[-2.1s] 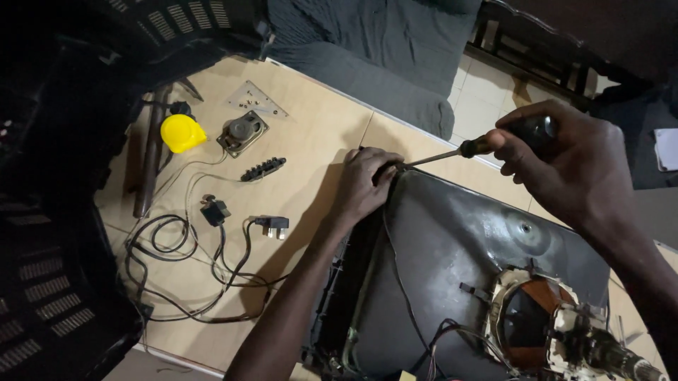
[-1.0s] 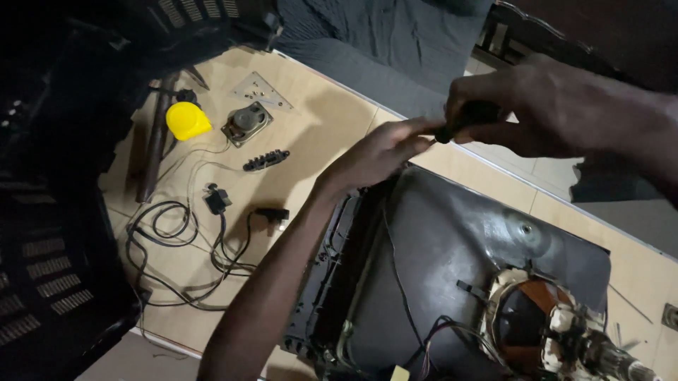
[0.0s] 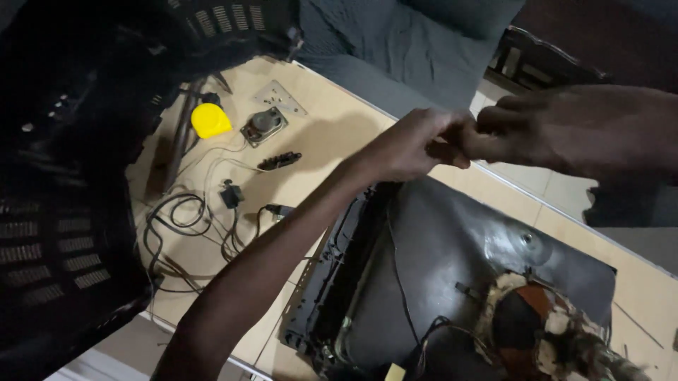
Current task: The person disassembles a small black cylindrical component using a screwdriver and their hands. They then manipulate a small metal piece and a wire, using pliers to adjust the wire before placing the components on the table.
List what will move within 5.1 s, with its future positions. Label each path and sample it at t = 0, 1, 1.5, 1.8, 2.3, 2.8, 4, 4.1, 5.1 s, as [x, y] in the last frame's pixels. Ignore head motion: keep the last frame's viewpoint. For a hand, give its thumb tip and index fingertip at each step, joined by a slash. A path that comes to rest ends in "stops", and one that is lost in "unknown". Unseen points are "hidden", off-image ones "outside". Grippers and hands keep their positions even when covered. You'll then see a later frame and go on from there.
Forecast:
black-handled screwdriver: [462, 138] [455, 134] [447, 128] [461, 118] [445, 133] [450, 118] [467, 129] [469, 131] [455, 116]
left hand: [470, 161]/[478, 149] [476, 168]/[464, 124] [447, 149]/[468, 132] [475, 160]/[454, 138] [460, 164]/[457, 141] [451, 154]/[462, 121] [449, 155]/[462, 148] [460, 155]/[464, 146] [437, 148]/[448, 153]
right hand: [498, 148]/[448, 129] [480, 170]/[450, 127] [510, 147]/[445, 143] [453, 140]/[470, 107] [489, 135]/[443, 122] [493, 143]/[430, 127] [502, 146]/[460, 102] [481, 153]/[472, 75] [471, 151]/[472, 83]

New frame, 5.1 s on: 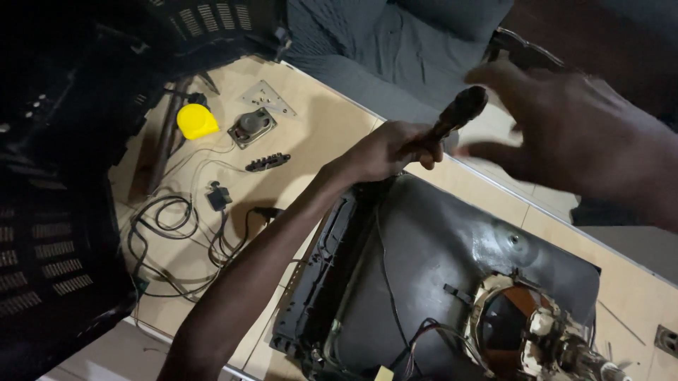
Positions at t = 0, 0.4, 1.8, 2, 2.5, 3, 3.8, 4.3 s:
black-handled screwdriver: [447, 121] [462, 130] hidden outside outside outside outside outside
left hand: [429, 152]/[439, 157] [432, 157]/[451, 156] outside outside outside outside outside outside
right hand: [461, 156]/[464, 89] [441, 149]/[452, 118] outside outside outside outside outside outside

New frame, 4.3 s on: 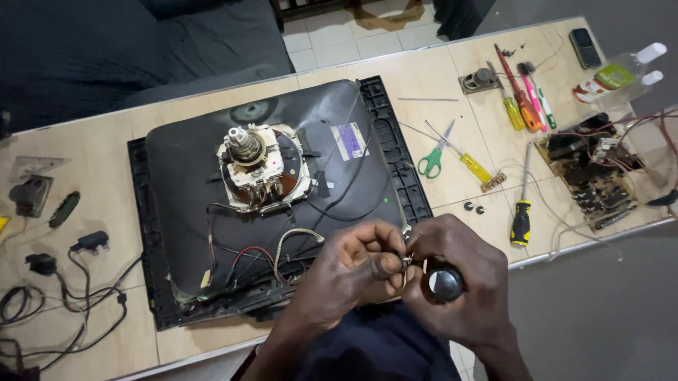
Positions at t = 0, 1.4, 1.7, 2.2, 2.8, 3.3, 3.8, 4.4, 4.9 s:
black-handled screwdriver: [443, 284] [446, 194] [442, 195] [441, 213] stops
metal screw: [407, 260] [381, 264] [384, 263] [381, 272] [378, 283] [318, 250] [286, 259] [279, 272] [271, 279]
small round metal washer: hidden [381, 265] [384, 264] hidden hidden [314, 252] [283, 262] [277, 277] [274, 284]
left hand: [402, 264]/[401, 252] [370, 263]/[383, 258] [371, 263]/[381, 253] [362, 265]/[368, 261] [367, 279]/[377, 281] [301, 253]/[311, 250] [274, 265]/[281, 247] [267, 288]/[281, 270] [265, 290]/[263, 277]
right hand: [407, 264]/[414, 259] [439, 198]/[449, 184] [436, 200]/[450, 184] [376, 279]/[380, 257] [381, 289]/[393, 287] [466, 229]/[480, 246] [315, 316]/[306, 304] [307, 315]/[309, 305] [329, 318]/[320, 324]

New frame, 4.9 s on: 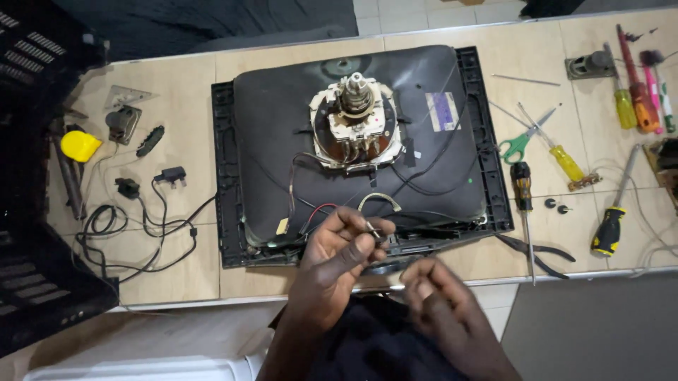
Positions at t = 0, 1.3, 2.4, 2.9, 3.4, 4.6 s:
metal screw: [374, 232] [429, 223] [454, 207] [400, 213] [434, 209] [447, 203]
small round metal washer: [377, 237] hidden [381, 203] [407, 207] [433, 210] [432, 196]
left hand: [370, 241]/[363, 229] [420, 209]/[415, 224] [358, 169]/[396, 169] [380, 180]/[417, 169] [400, 186]/[445, 160] [430, 198]/[447, 173]
right hand: [418, 282]/[403, 287] [438, 228]/[439, 224] [454, 219]/[469, 211] [403, 223]/[415, 219] [445, 220]/[435, 225] [481, 205]/[465, 206]

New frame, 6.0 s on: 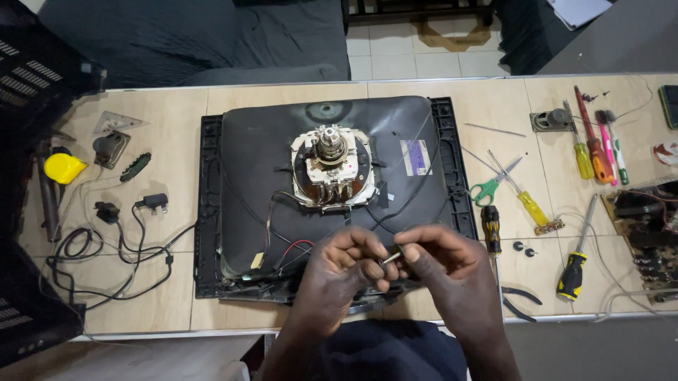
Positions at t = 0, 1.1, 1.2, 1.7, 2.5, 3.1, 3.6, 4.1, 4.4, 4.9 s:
black-handled screwdriver: [493, 237] [493, 237] [493, 237] [493, 237] [493, 237] [493, 237] [493, 237] [496, 237] [423, 245] [161, 272]
metal screw: [391, 258] [417, 274] [419, 276] [414, 267] [462, 282] [535, 313] [539, 240] [531, 240] stops
small round metal washer: [380, 264] [413, 278] [416, 282] [410, 275] [459, 290] hidden hidden hidden hidden hidden
left hand: [382, 265]/[382, 255] [409, 279]/[415, 263] [412, 280]/[413, 268] [420, 279]/[406, 269] [447, 284]/[454, 286] [509, 299]/[531, 314] [466, 315]/[471, 301] [327, 289]/[325, 282] [184, 273]/[182, 267] [209, 282]/[207, 273]
right hand: [405, 251]/[398, 242] [422, 277]/[430, 267] [423, 278]/[440, 269] [427, 288]/[419, 275] [467, 296]/[466, 289] [527, 314]/[530, 311] [543, 243]/[546, 231] [497, 257]/[500, 254] unknown

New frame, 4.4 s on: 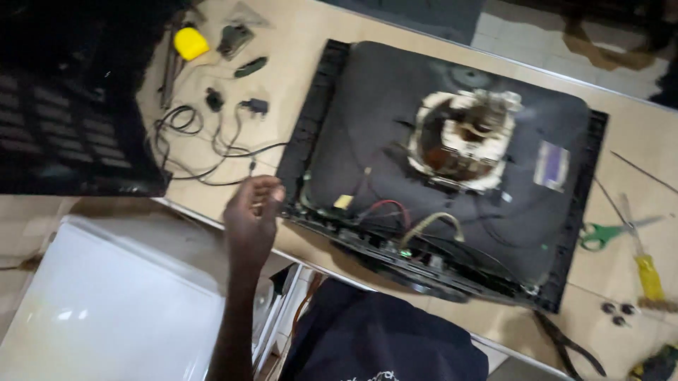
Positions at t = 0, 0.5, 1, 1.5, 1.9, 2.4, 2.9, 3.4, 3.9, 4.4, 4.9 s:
black-handled screwdriver: [514, 265] [283, 183] [273, 179] [258, 179] [238, 199] [213, 198] [204, 198] [211, 196] [218, 194] [208, 194] [207, 191]
left hand: [277, 190]/[274, 183] [284, 206]/[286, 198] [287, 224]/[296, 200] [281, 228]/[295, 201] [268, 209]/[275, 196] [266, 198]/[262, 201] [252, 197]/[245, 167] [241, 208]/[253, 188] [258, 207]/[255, 164] [239, 208]/[235, 189] [249, 199]/[257, 178]

